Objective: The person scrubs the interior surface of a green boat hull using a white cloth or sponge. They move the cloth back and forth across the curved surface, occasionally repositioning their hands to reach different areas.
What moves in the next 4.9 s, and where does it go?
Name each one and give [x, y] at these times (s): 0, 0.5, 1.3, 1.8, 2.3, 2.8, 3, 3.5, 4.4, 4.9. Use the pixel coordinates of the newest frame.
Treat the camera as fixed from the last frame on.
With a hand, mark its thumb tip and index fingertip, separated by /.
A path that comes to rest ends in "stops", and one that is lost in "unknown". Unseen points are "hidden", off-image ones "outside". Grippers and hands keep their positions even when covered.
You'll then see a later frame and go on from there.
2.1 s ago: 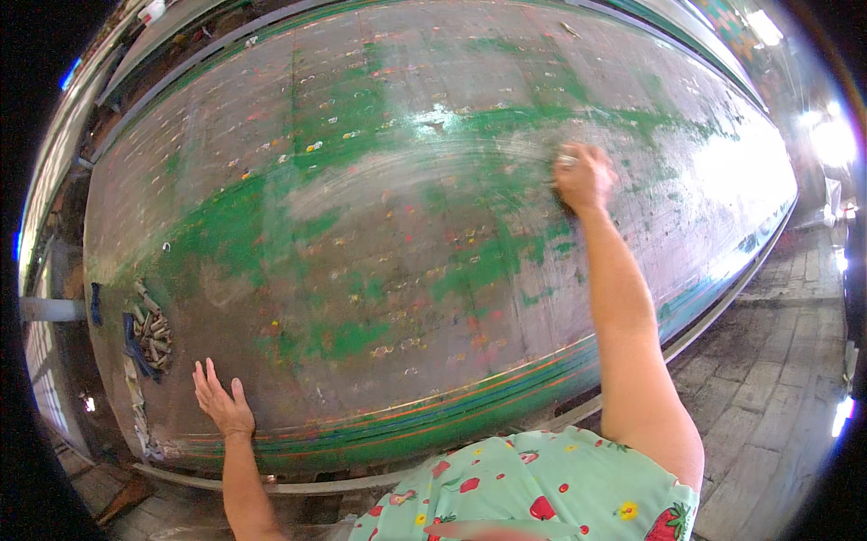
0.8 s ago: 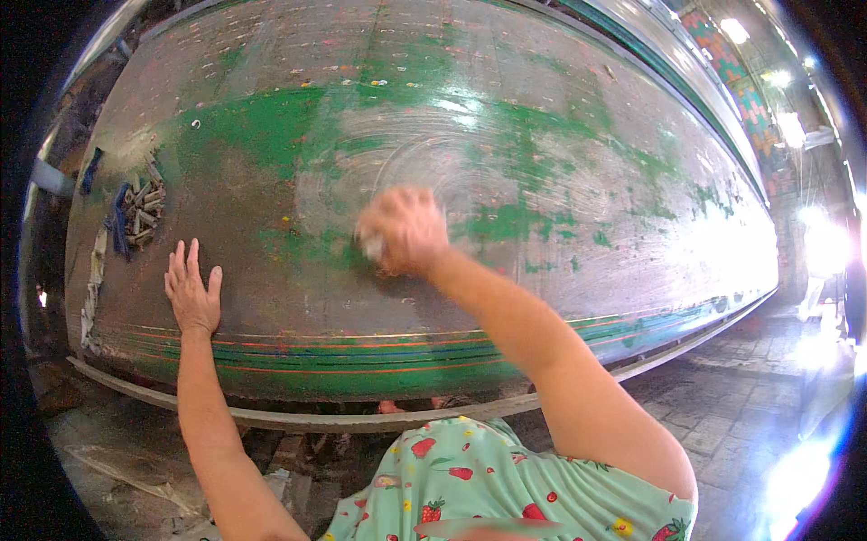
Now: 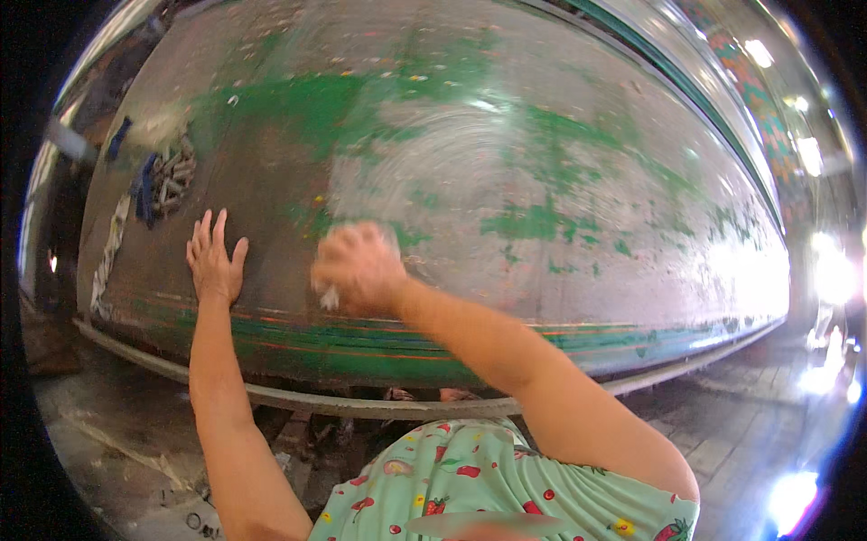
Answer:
crumpled white cloth rag: [339, 281] [557, 274] [455, 270] [576, 188] [599, 160] [480, 330] [391, 256] [544, 109] [641, 312] [664, 191]
left hand: [239, 239]/[221, 211] [256, 235]/[236, 206] [475, 278]/[460, 248] [582, 215]/[588, 189] [609, 184]/[604, 165] [489, 348]/[494, 323] [409, 271]/[390, 243] [557, 124]/[548, 105] [643, 325]/[648, 312] [676, 203]/[672, 195]
right hand: [347, 293]/[326, 278] [550, 265]/[562, 257] [663, 335]/[672, 325] [665, 348]/[670, 340] [666, 347]/[673, 338] [668, 339]/[672, 332] [667, 342]/[671, 334] [666, 348]/[675, 337] [668, 353]/[674, 347] [703, 383]/[705, 380]

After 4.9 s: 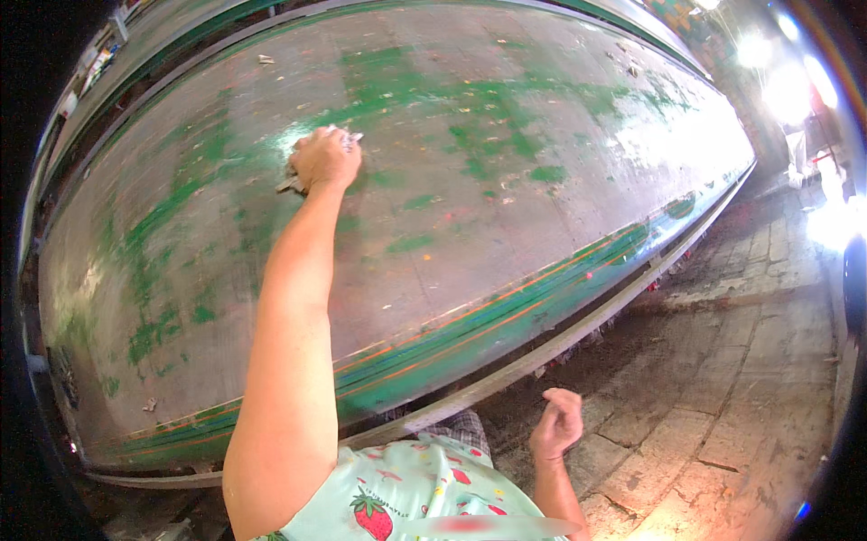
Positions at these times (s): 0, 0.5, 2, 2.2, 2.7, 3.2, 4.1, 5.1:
crumpled white cloth rag: [322, 151] [440, 327] [399, 266] [378, 317] [567, 171] [521, 71] [527, 245] [593, 108]
left hand: [360, 148]/[349, 142] [460, 335]/[459, 314] [411, 266]/[403, 253] [390, 303]/[373, 297] [579, 178]/[574, 166] [533, 80]/[527, 72] [533, 239]/[523, 229] [602, 116]/[599, 109]
right hand: [552, 398]/[548, 396] [631, 261]/[630, 254] [632, 261]/[634, 250] [663, 240]/[665, 231] [672, 231]/[674, 216] [677, 233]/[679, 222] [670, 225]/[673, 215] [698, 220]/[693, 211]

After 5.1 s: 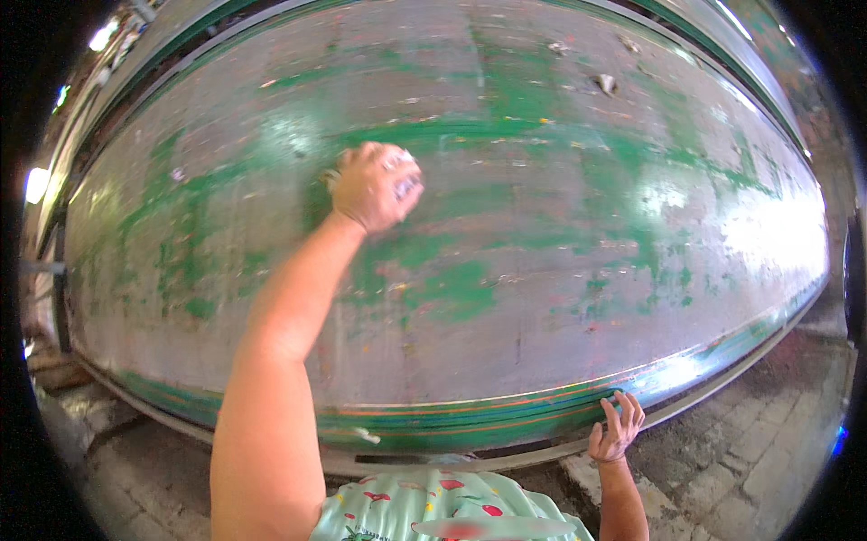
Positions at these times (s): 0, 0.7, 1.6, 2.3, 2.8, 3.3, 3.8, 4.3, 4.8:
crumpled white cloth rag: [390, 173] [408, 355] [443, 335] [623, 280] [431, 374] [668, 284] [645, 131] [690, 274] [673, 334]
left hand: [415, 186]/[412, 172] [432, 365]/[437, 355] [461, 327]/[456, 314] [649, 299]/[651, 287] [453, 358]/[434, 347] [675, 287]/[678, 274] [663, 138]/[655, 129] [699, 278]/[699, 267] [679, 327]/[677, 311]
right hand: [597, 422]/[606, 400] [594, 417]/[607, 392] [674, 375]/[684, 358] [671, 375]/[680, 358] [698, 369]/[702, 362] [738, 340]/[743, 331] [738, 347]/[742, 341] [738, 342]/[742, 335] [757, 332]/[762, 325]

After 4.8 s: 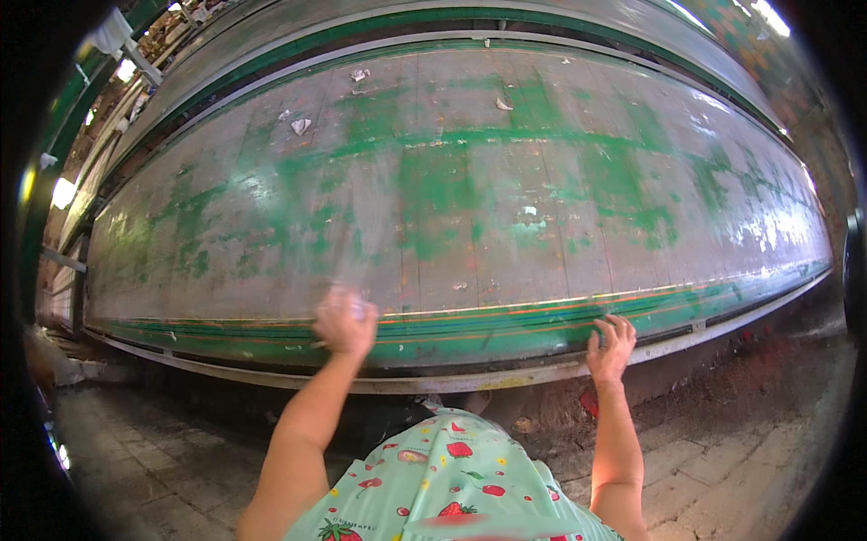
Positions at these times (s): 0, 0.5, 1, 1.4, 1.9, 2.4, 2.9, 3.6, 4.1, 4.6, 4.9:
crumpled white cloth rag: [349, 311] [439, 180] [480, 165] [424, 317] [513, 273] [514, 137] [531, 209] [579, 271] [558, 148] [624, 174] [654, 278]
left hand: [369, 308]/[352, 288] [456, 192]/[454, 174] [504, 165]/[496, 148] [435, 317]/[435, 299] [536, 276]/[532, 264] [537, 142]/[532, 134] [563, 206]/[553, 191] [599, 274]/[598, 262] [572, 154]/[568, 145] [641, 173]/[631, 169] [665, 285]/[665, 277]
right hand: [594, 335]/[598, 321] [599, 340]/[608, 322] [600, 338]/[609, 321] [596, 336]/[601, 320] [653, 318]/[658, 303] [658, 329]/[663, 315] [652, 321]/[658, 308] [695, 281]/[701, 265] [694, 280]/[702, 263] [688, 277]/[699, 259] [682, 275]/[691, 257]

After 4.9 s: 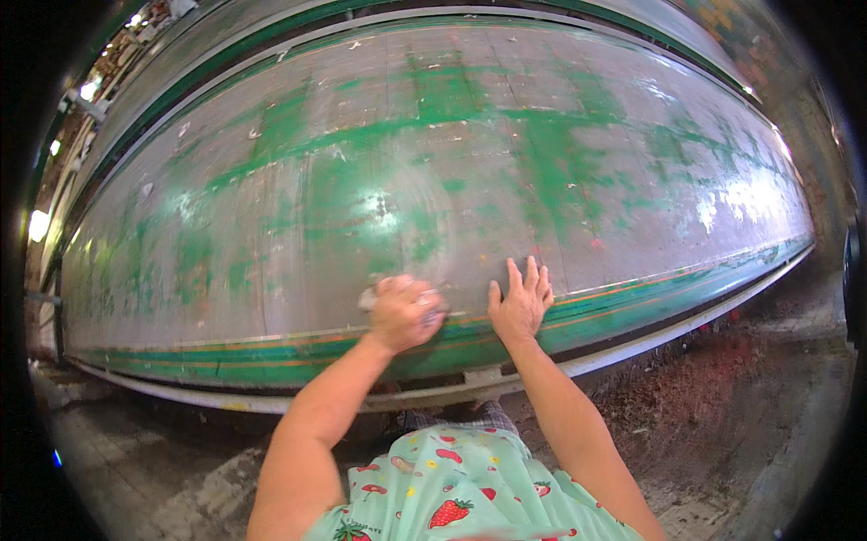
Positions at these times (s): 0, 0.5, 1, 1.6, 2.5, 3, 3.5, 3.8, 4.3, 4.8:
crumpled white cloth rag: [409, 304] [421, 280] [437, 118] [469, 250] [484, 123] [518, 260] [368, 208] [496, 124] [525, 288] [583, 250]
left hand: [434, 312]/[430, 302] [438, 272]/[430, 263] [461, 119]/[455, 113] [494, 247]/[487, 238] [505, 128]/[500, 119] [540, 262]/[536, 254] [390, 189]/[378, 187] [520, 117]/[508, 115] [539, 285]/[536, 275] [597, 245]/[592, 237]
right hand: [493, 289]/[512, 262] [610, 264]/[623, 245] [617, 271]/[631, 248] [606, 259]/[621, 239] [610, 275]/[619, 249] [605, 264]/[614, 240] [607, 270]/[615, 243] [607, 274]/[615, 247] [603, 270]/[607, 252] [692, 246]/[698, 230]

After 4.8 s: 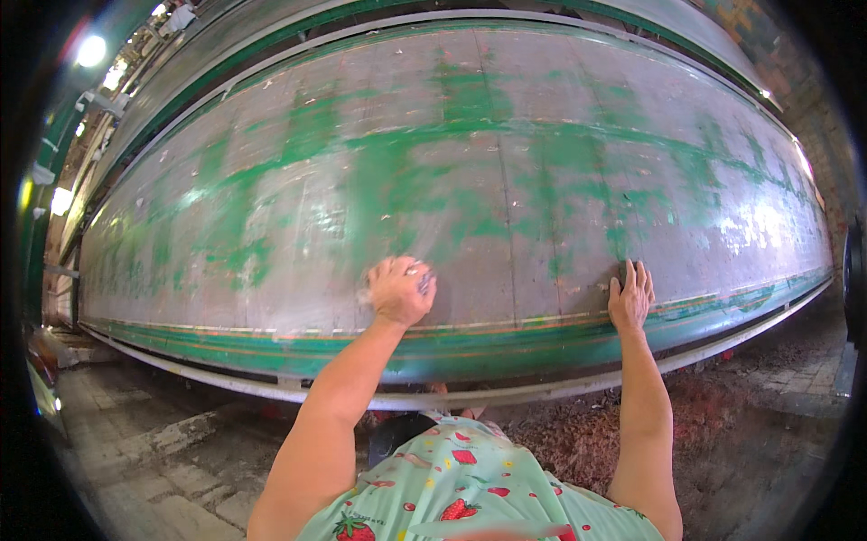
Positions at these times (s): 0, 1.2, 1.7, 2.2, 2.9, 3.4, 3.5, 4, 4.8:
crumpled white cloth rag: [406, 284] [458, 339] [481, 172] [472, 168] [492, 317] [516, 125] [508, 109] [568, 235] [598, 228]
left hand: [428, 279]/[422, 269] [483, 335]/[479, 324] [505, 180]/[500, 169] [501, 163]/[487, 156] [514, 307]/[503, 296] [538, 131]/[531, 120] [532, 114]/[523, 104] [591, 236]/[583, 227] [617, 227]/[613, 219]
right hand: [613, 282]/[627, 261] [605, 280]/[619, 260] [608, 294]/[621, 268] [604, 289]/[617, 264] [667, 277]/[677, 258] [690, 287]/[699, 267] [690, 288]/[700, 267] [685, 276]/[695, 259] [712, 276]/[719, 259]

